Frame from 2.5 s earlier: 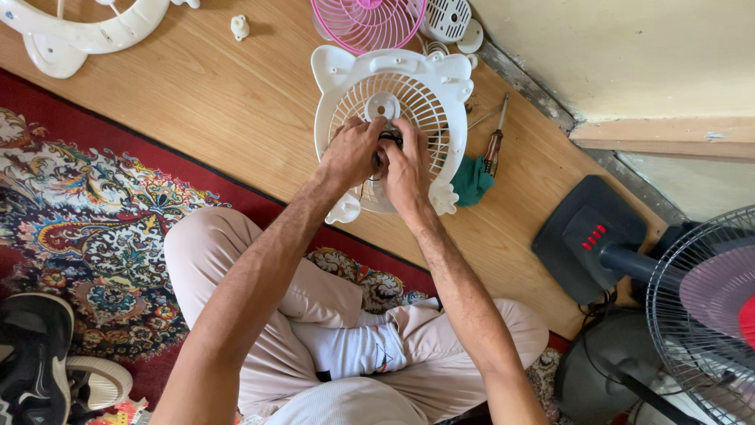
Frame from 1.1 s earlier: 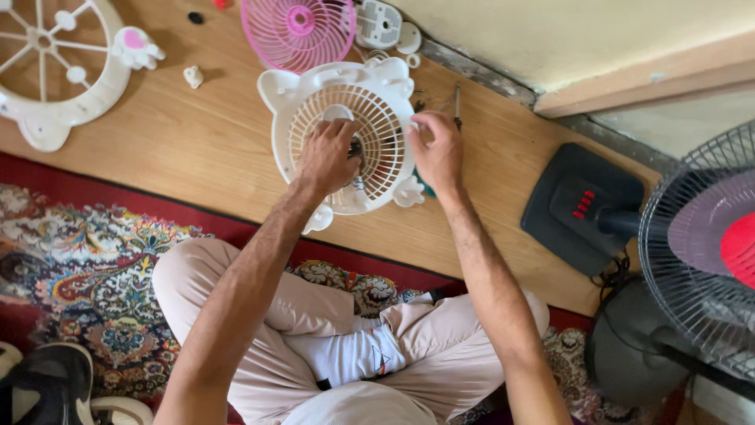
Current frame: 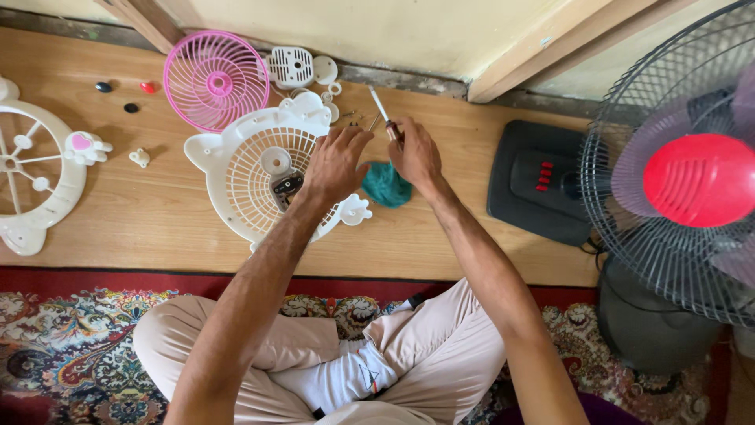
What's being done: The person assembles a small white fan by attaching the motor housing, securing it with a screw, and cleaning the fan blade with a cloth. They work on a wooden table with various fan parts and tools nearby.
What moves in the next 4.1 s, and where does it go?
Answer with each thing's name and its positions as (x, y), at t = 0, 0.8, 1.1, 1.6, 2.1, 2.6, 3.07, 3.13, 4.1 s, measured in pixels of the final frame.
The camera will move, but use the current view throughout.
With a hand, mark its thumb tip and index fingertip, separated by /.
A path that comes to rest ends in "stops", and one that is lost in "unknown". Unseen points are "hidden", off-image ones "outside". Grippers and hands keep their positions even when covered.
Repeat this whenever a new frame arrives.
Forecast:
white fan body with grille and motor: (274, 175) (292, 173) (294, 173) (295, 171) (293, 171) (294, 166) (299, 167) (299, 168) (307, 167)
screwdriver with striped handle: (388, 122) (329, 188) (304, 178) (302, 169) (300, 167) hidden hidden hidden hidden
left hand: (367, 169)/(370, 133) (298, 191)/(310, 180) (304, 185)/(309, 179) (302, 186)/(306, 180) (303, 183)/(305, 180) (293, 195)/(300, 180) (300, 184)/(302, 174) (303, 187)/(302, 177) (303, 190)/(307, 179)
right hand: (394, 139)/(395, 123) (331, 197)/(329, 179) (308, 187)/(299, 167) (299, 177)/(298, 157) (297, 178)/(296, 158) (312, 181)/(277, 176) (289, 200)/(281, 199) (288, 203)/(282, 202) (305, 209)/(292, 173)

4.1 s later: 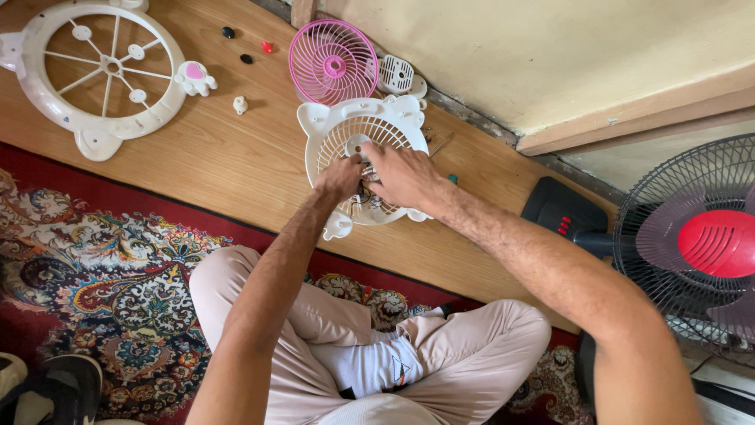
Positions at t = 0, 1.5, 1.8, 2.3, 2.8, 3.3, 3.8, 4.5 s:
right hand: (373, 187)/(372, 152) (368, 180)/(363, 176) (363, 170)/(373, 150) (363, 178)/(364, 162) (372, 181)/(363, 173) (370, 178)/(366, 165) (350, 185)/(346, 177) (359, 175)/(355, 166)

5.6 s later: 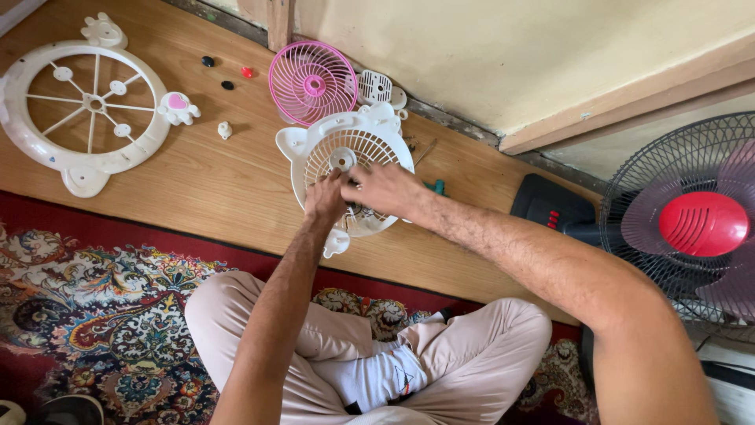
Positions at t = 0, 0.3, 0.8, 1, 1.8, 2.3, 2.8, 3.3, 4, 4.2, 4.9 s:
right hand: (370, 192)/(354, 185) (363, 177)/(357, 163) (359, 188)/(357, 182) (372, 189)/(368, 184) (366, 184)/(372, 170) (358, 182)/(360, 172) (358, 180)/(349, 176) (348, 176)/(346, 169) (352, 180)/(360, 164) (371, 188)/(349, 171) (355, 188)/(350, 164)

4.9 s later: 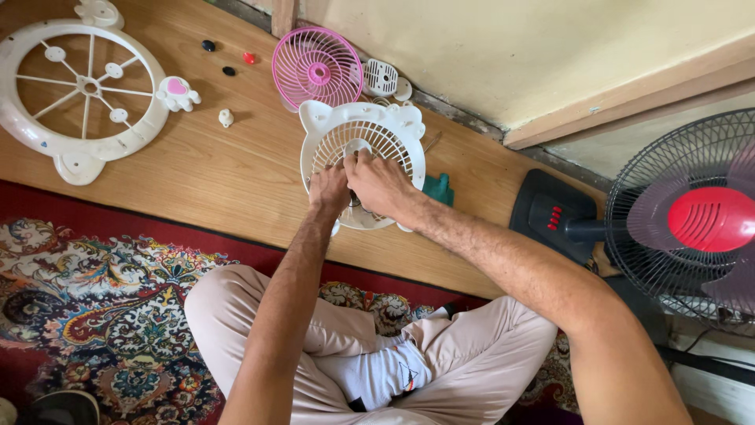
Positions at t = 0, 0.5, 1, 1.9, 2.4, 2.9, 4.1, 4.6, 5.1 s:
white fan body with grille and motor: (362, 163) (360, 163) (365, 168) (351, 166) (357, 166) (352, 165) (324, 154) (220, 127) (204, 115)
screwdriver with striped handle: hidden hidden hidden (452, 144) (435, 159) (424, 162) (432, 117) stops
teal cloth: (438, 189) (438, 189) (438, 189) (438, 189) (438, 189) (438, 189) (424, 165) (320, 157) (305, 135)
left hand: (346, 187)/(348, 173) (341, 188)/(351, 172) (341, 187)/(351, 170) (342, 202)/(353, 169) (352, 202)/(358, 171) (346, 213)/(354, 166) (328, 200)/(319, 146) (257, 172)/(222, 130) (236, 164)/(204, 115)
right hand: (360, 180)/(356, 155) (389, 180)/(381, 164) (383, 187)/(378, 179) (463, 162)/(465, 157) (441, 172)/(451, 166) (432, 180)/(442, 167) (423, 172)/(427, 152) (332, 154)/(326, 141) (312, 107)/(309, 124)

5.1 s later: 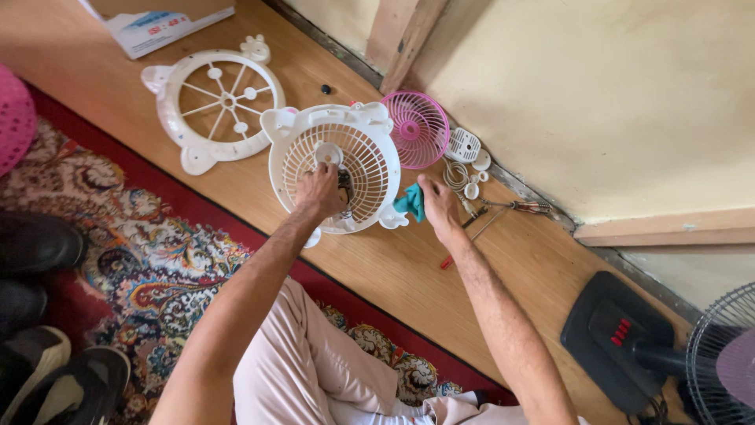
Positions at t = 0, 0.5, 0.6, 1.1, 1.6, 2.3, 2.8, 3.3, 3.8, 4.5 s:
teal cloth: (410, 202) (470, 186) (469, 161) (459, 164) (478, 166) (521, 171) (739, 164) (719, 234) (724, 262) outside
white slotted motor cover: (462, 145) (459, 158) (456, 160) (444, 168) (453, 172) (479, 151) (529, 148) (550, 188) (560, 171) (600, 145)
left hand: (343, 209)/(332, 165) (400, 170)/(402, 150) (408, 170)/(412, 149) (432, 172)/(436, 150) (430, 176)/(435, 158) (503, 170)/(482, 149) (587, 183)/(583, 162) (660, 222)/(681, 207) (668, 195)/(677, 194) (724, 225)/(720, 219)
right hand: (422, 179)/(414, 192) (461, 168)/(470, 146) (460, 168)/(468, 140) (456, 176)/(457, 140) (466, 185)/(468, 142) (505, 183)/(522, 129) outside outside/(715, 214) (736, 266)/(725, 239) (724, 258)/(753, 216)

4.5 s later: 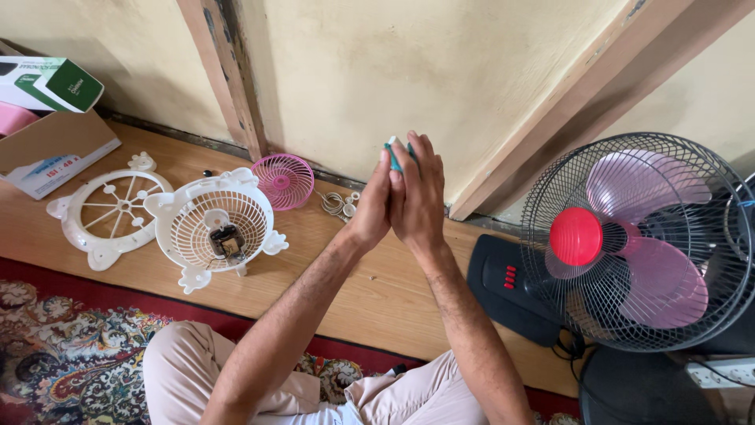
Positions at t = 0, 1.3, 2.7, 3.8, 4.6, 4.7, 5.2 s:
teal cloth: (398, 155) (419, 154) (413, 216) (400, 212) (407, 212) (387, 215) (403, 197)
white slotted motor cover: (392, 144) (402, 165) (380, 189) (378, 195) (362, 195) (366, 193) (384, 214)
left hand: (382, 153)/(418, 154) (383, 182)/(412, 172) (353, 163)/(358, 164) (373, 184)/(381, 175) (332, 185)/(370, 173) (337, 185)/(377, 178) (368, 198)/(402, 196)
right hand: (395, 170)/(397, 144) (427, 162)/(426, 145) (415, 209)/(415, 201) (405, 217)/(401, 200) (413, 220)/(417, 209) (393, 231)/(393, 218) (392, 216)/(393, 198)

